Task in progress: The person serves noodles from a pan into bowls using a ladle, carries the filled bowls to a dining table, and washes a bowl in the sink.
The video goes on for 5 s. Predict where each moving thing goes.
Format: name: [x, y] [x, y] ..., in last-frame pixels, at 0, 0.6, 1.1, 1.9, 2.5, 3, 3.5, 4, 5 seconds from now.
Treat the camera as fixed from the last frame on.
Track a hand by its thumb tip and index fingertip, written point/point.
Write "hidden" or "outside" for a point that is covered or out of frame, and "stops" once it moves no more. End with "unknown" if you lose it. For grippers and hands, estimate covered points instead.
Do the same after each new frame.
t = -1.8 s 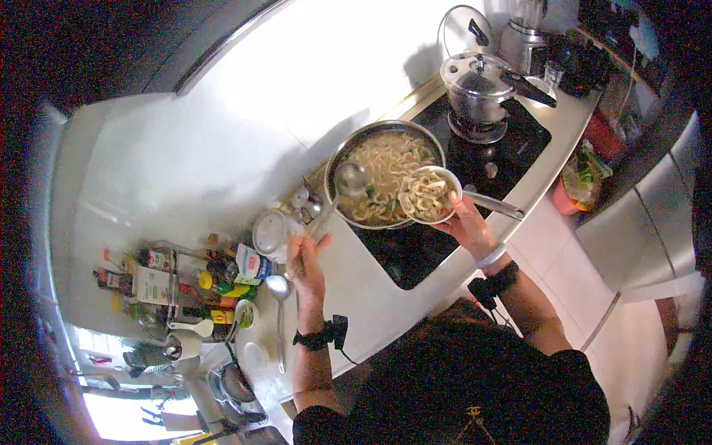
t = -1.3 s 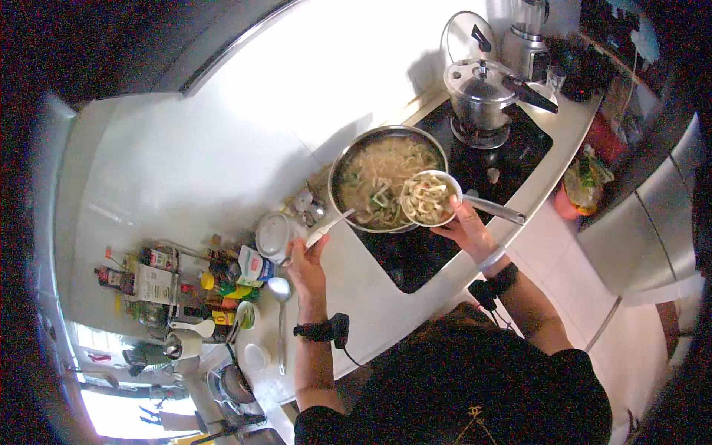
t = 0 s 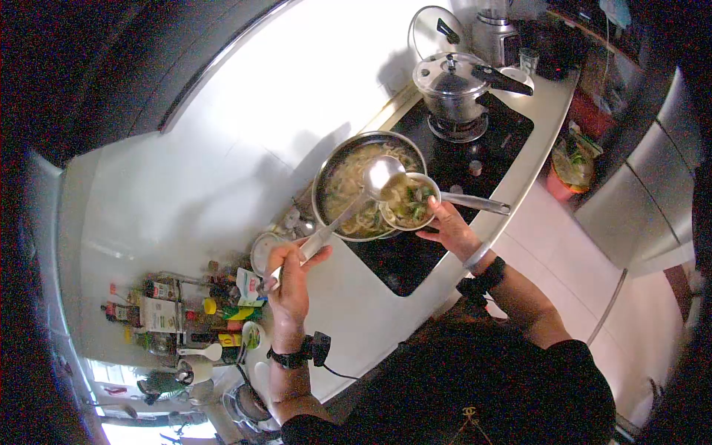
steel ladle: [345, 216] [326, 220] [346, 215] [363, 219] [363, 219] hidden hidden hidden hidden
white bowl of noodles and greens: [409, 201] [410, 202] [414, 208] [534, 262] [665, 237] hidden hidden hidden hidden
left hand: [292, 249]/[303, 250] [321, 264]/[326, 261] [344, 264]/[353, 251] [486, 280]/[490, 277] [643, 228]/[642, 232] [690, 210]/[690, 213] unknown
right hand: [435, 195]/[422, 199] [433, 195]/[423, 197] [441, 202]/[426, 199] [564, 257]/[528, 248] [673, 248]/[659, 237] unknown

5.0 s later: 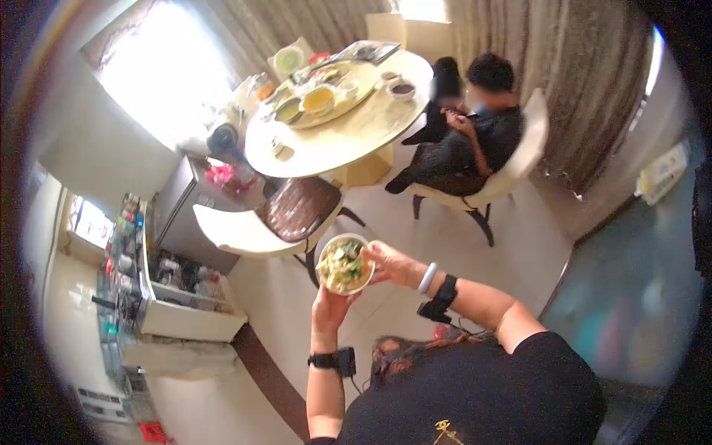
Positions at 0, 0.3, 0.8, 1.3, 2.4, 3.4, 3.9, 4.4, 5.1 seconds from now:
white bowl of noodles and greens: [346, 264] [321, 196] [305, 144] [316, 128] [322, 123] stops
left hand: [322, 277]/[336, 263] [303, 207]/[317, 199] [292, 149]/[305, 146] [304, 136]/[314, 135] [306, 145]/[311, 148] [402, 104]/[403, 100] [471, 169]/[463, 151] [445, 128]/[442, 131] [527, 216]/[517, 224]
right hand: [364, 248]/[359, 253] [338, 181]/[336, 191] [319, 131]/[319, 142] [325, 119]/[325, 128] [345, 132]/[346, 139] [492, 243]/[490, 242] [560, 192]/[556, 191] [591, 135]/[586, 135] [559, 72]/[555, 72]

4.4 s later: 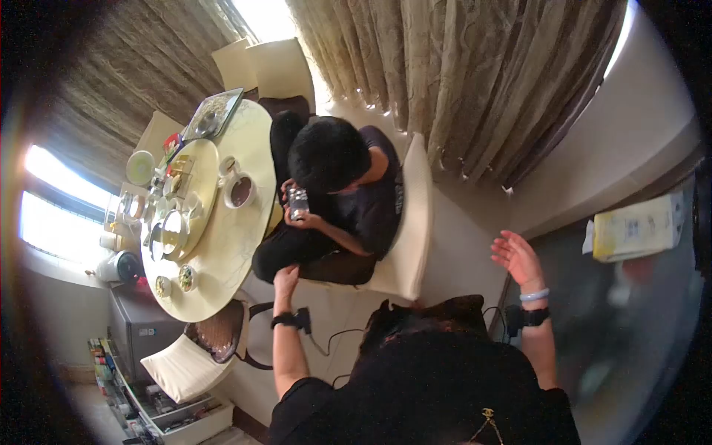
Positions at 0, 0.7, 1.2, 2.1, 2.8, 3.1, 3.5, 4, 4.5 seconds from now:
beige patterned curtain: [456, 78] [456, 78] [456, 78] [456, 78] outside outside outside outside outside
left hand: [299, 264]/[299, 263] [418, 356]/[410, 360] [478, 285]/[478, 286] [328, 124]/[310, 137] [268, 105]/[261, 118] [261, 83]/[255, 94] [266, 99]/[262, 111] [264, 109]/[261, 120] [268, 129]/[265, 139]
right hand: [515, 235]/[507, 228] [458, 90]/[451, 90] [376, 35]/[372, 35] [307, 17]/[305, 17] [282, 10]/[284, 11] [270, 7]/[266, 7] outside outside outside

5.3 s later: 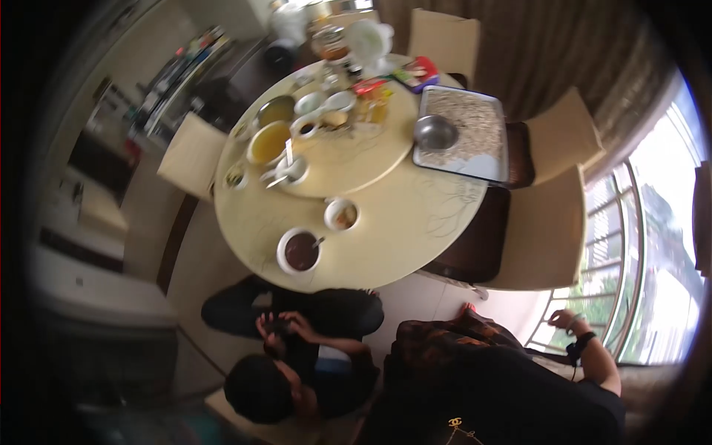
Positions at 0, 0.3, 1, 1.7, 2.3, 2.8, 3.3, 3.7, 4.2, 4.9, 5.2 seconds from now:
left hand: [373, 380]/[370, 375] [402, 403]/[398, 399] [434, 435]/[429, 432] outside outside outside [239, 442]/[237, 436] [201, 411]/[200, 405] [171, 370]/[171, 364] [159, 341]/[160, 339] [160, 353]/[160, 353]
right hand: [548, 320]/[550, 317] [493, 294]/[487, 286] [376, 314]/[370, 297] [370, 319]/[360, 314] [363, 443]/[355, 439] outside outside [175, 412]/[174, 409] [150, 367]/[150, 362] [133, 290]/[134, 289] [126, 307]/[127, 308]

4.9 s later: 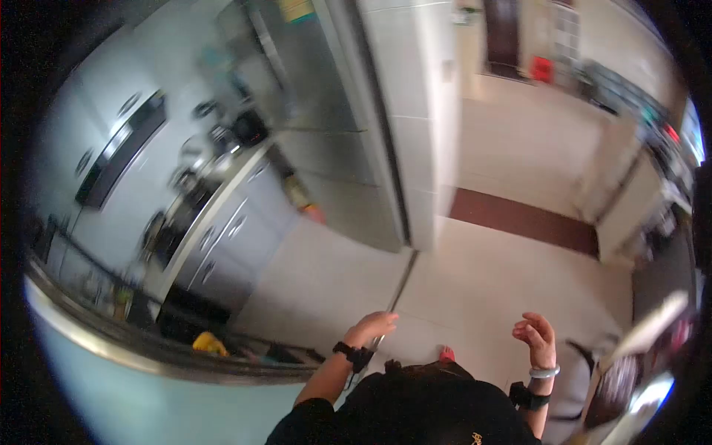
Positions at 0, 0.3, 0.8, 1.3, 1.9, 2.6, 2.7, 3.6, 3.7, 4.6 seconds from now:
empty white bowl: hidden hidden hidden hidden hidden [123, 340] [123, 340] [137, 367] [137, 367] [123, 385]
left hand: [392, 324]/[394, 315] [361, 305]/[359, 295] [282, 266]/[282, 264] [227, 267]/[227, 266] [176, 309]/[174, 312] [131, 335]/[133, 337] [122, 335]/[125, 337] [138, 368]/[134, 368] [138, 368]/[135, 368] [126, 389]/[127, 395]
right hand: [524, 327]/[521, 316] [455, 255]/[450, 251] [295, 191]/[293, 191] [227, 187]/[227, 190] [162, 242]/[163, 247] [124, 277]/[126, 282] [121, 281]/[124, 286] [112, 314]/[115, 315] [112, 314]/[115, 316] [108, 351]/[109, 353]

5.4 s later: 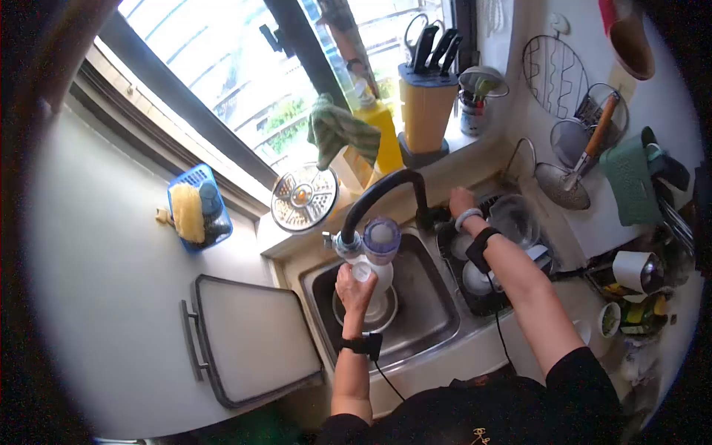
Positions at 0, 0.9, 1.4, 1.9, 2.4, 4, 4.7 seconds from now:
empty white bowl: [372, 275] [374, 280] [372, 286] [376, 292] [363, 292] [529, 369] hidden
black faucet lever: [448, 205] [451, 202] [451, 202] [451, 202] [453, 203] [609, 350] hidden
left hand: [372, 271]/[353, 264] [355, 286]/[370, 281] [369, 288]/[372, 287] [385, 303]/[385, 304] [346, 296]/[343, 282] [443, 313]/[444, 300] outside
right hand: [444, 192]/[450, 195] [380, 290]/[376, 285] [384, 281]/[388, 265] [379, 300]/[391, 274] [445, 216]/[461, 199] [567, 395]/[589, 383] unknown

